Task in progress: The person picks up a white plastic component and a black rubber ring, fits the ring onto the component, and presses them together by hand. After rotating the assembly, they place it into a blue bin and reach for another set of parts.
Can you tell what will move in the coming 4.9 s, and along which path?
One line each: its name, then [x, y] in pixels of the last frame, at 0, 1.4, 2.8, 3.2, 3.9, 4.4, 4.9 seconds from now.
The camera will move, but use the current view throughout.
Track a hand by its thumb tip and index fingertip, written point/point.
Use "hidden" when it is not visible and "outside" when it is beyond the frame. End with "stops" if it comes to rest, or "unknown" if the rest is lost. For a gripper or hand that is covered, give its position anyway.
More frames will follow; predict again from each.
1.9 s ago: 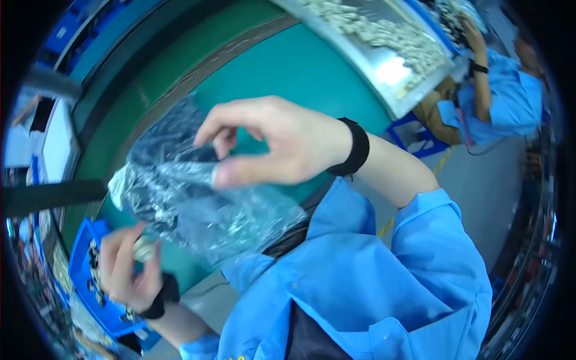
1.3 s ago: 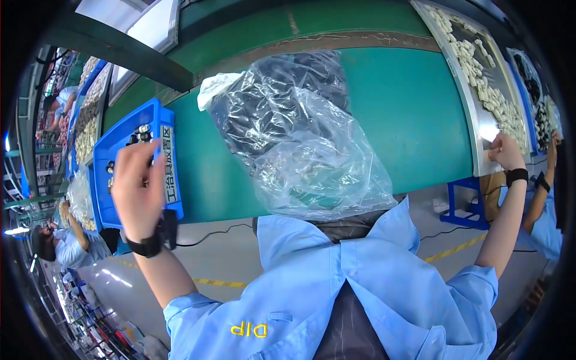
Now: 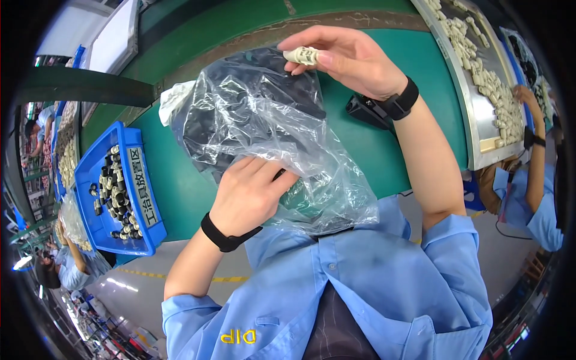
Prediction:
white plastic component: [301, 56] [296, 77] [305, 83] [298, 86] [303, 98] [292, 120] [280, 111]
black rubber ring: hidden hidden [260, 105] [267, 109] [261, 96] [265, 100] [270, 96]
left hand: [284, 187]/[293, 174] [266, 205]/[281, 191] [275, 111]/[266, 85] [278, 118]/[269, 87] [273, 107]/[268, 68] [279, 114]/[270, 72] [273, 111]/[272, 75]
right hand: [317, 57]/[285, 49] [303, 80]/[276, 66] [308, 101]/[289, 71] [308, 106]/[311, 71] [313, 123]/[298, 98] [298, 138]/[290, 114] [291, 121]/[283, 111]

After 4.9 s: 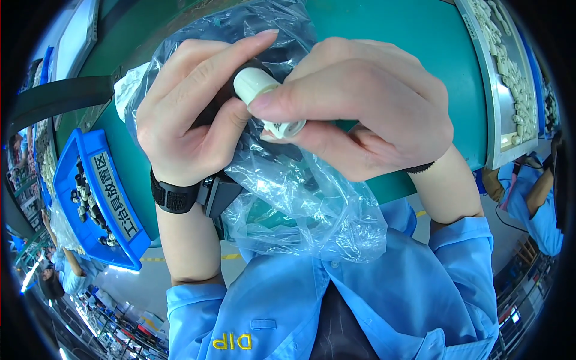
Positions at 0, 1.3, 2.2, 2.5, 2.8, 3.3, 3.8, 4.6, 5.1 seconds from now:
white plastic component: [267, 102] [264, 121] [249, 130] [262, 123] [272, 117] [290, 107] [196, 192] hidden hidden
black rubber ring: [251, 74] [262, 89] [247, 93] [260, 86] [269, 87] [268, 86] [166, 215] hidden hidden
left hand: [257, 95]/[252, 40] [253, 98]/[284, 63] [254, 96]/[268, 56] [250, 96]/[273, 47] [254, 99]/[282, 54] [273, 98]/[285, 45] [207, 199]/[166, 169] [174, 241]/[170, 234] [261, 199]/[267, 192]
right hand: [286, 114]/[272, 106] [267, 148]/[283, 116] [289, 164]/[303, 82] [283, 165]/[274, 87] [280, 155]/[268, 86] [294, 136]/[251, 67] [495, 130]/[360, 48] [503, 93]/[507, 87] [512, 87]/[517, 82]

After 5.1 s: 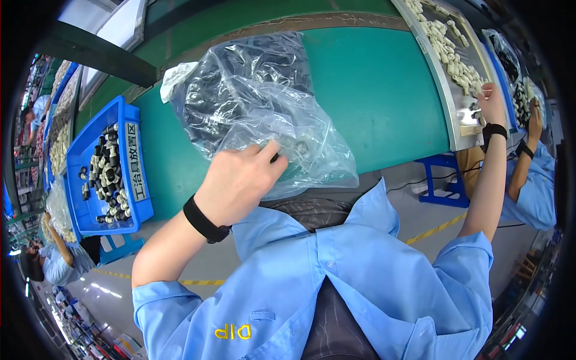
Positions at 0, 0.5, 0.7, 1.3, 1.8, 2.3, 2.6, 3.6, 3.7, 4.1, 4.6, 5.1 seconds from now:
white plastic component: hidden [449, 41] [336, 27] [286, 56] [282, 72] [280, 78] [283, 74] [270, 79] [271, 79] [271, 83] [276, 84] [287, 84]
black rubber ring: [274, 157] [255, 90] [246, 54] [251, 69] [255, 72] [258, 75] [254, 72] [257, 76] [259, 76] [264, 81] [272, 81] [264, 81]
left hand: [265, 171]/[271, 163] [260, 133]/[269, 112] [249, 59]/[248, 33] [258, 78]/[252, 54] [263, 76]/[262, 51] [266, 81]/[263, 58] [264, 73]/[261, 54] [257, 81]/[266, 58] [260, 81]/[269, 61] [266, 87]/[277, 67] [276, 87]/[278, 69] [275, 88]/[272, 69]
right hand: [479, 92]/[482, 87] [452, 53]/[448, 35] [351, 33]/[337, 9] [299, 68]/[296, 38] [289, 82]/[280, 58] [288, 91]/[281, 62] [288, 83]/[289, 53] [276, 93]/[283, 74] [274, 95]/[282, 73] [271, 98]/[284, 78] [275, 99]/[292, 82] [285, 102]/[310, 67]

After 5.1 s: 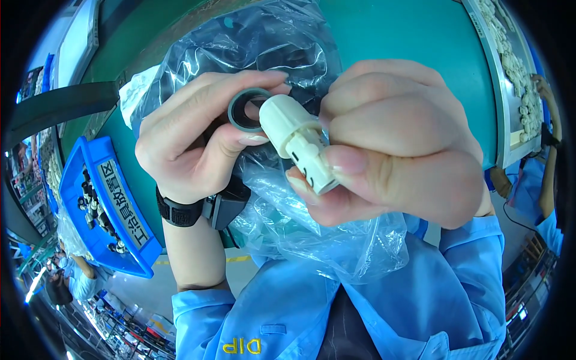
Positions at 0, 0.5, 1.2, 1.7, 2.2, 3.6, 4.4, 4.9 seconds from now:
white plastic component: [298, 142] [279, 131] [258, 132] [250, 129] [250, 123] [259, 120] [250, 122] [253, 128]
black rubber ring: [251, 110] [266, 100] [256, 98] [252, 92] [250, 91] [260, 101] [254, 94] [251, 99]
left hand: [274, 125]/[264, 80] [272, 112]/[275, 69] [260, 110]/[277, 74] [244, 108]/[252, 64] [239, 112]/[219, 45] [257, 116]/[245, 73] [248, 108]/[212, 51] [245, 108]/[224, 60]
right hand: [295, 152]/[355, 140] [281, 158]/[307, 142] [278, 169]/[304, 131] [263, 183]/[304, 120] [262, 174]/[301, 132] [251, 164]/[292, 143] [259, 168]/[274, 126] [263, 178]/[265, 122]

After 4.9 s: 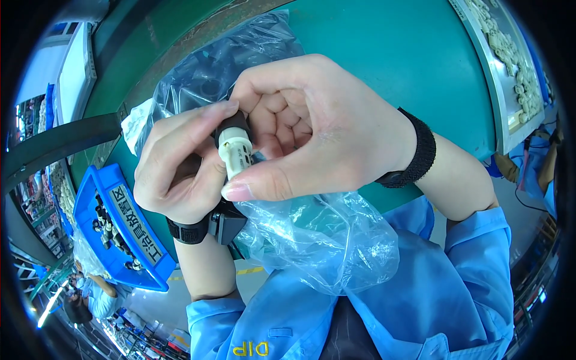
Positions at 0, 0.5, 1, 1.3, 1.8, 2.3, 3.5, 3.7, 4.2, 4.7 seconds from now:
white plastic component: [237, 153] [259, 168] [228, 164] [136, 251] hidden hidden hidden hidden hidden hidden
black rubber ring: [232, 127] [239, 160] [203, 177] [134, 273] hidden hidden hidden hidden hidden hidden
white plastic component: hidden hidden hidden hidden hidden [506, 31] [236, 106] [247, 55] [244, 107] [242, 108]
black rubber ring: hidden hidden hidden hidden hidden hidden [224, 117] [215, 114] [211, 127] [213, 127]
left hand: [230, 134]/[204, 95] [249, 157]/[239, 130] [231, 165]/[206, 133] [147, 248]/[116, 234] [94, 241]/[85, 231] [297, 233]/[310, 214] [248, 121]/[202, 79] [244, 124]/[201, 81] [247, 134]/[194, 100] [248, 132]/[194, 101]
right hand: [247, 198]/[248, 146] [274, 219]/[239, 155] [266, 186]/[242, 140] [446, 43]/[445, 30] [491, 47]/[488, 32] unknown

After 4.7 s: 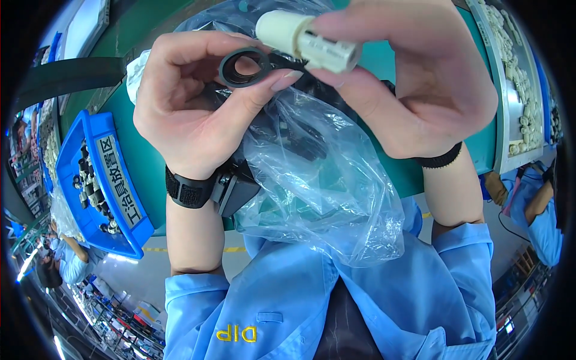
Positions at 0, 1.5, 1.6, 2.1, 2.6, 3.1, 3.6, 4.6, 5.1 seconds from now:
white plastic component: [307, 41] [287, 82] [289, 79] [287, 92] [282, 94] [284, 97] [285, 106] [279, 106] [277, 100]
black rubber ring: [245, 67] [257, 58] [255, 59] [282, 60] [277, 64] [281, 65] [282, 76] [283, 69] [283, 67]
left hand: [279, 83]/[234, 35] [283, 80]/[239, 35] [293, 86]/[235, 31] [307, 92]/[261, 28] [289, 81]/[261, 32] [292, 78]/[277, 31] [286, 82]/[266, 28] [284, 85]/[276, 47] [299, 88]/[260, 25]
right hand: [319, 73]/[315, 27] [303, 137]/[301, 111] [304, 137]/[302, 112] [292, 122]/[295, 93] [300, 116]/[311, 86] [303, 115]/[313, 79] [309, 126]/[316, 91] [286, 156]/[291, 80] [289, 144]/[304, 98]

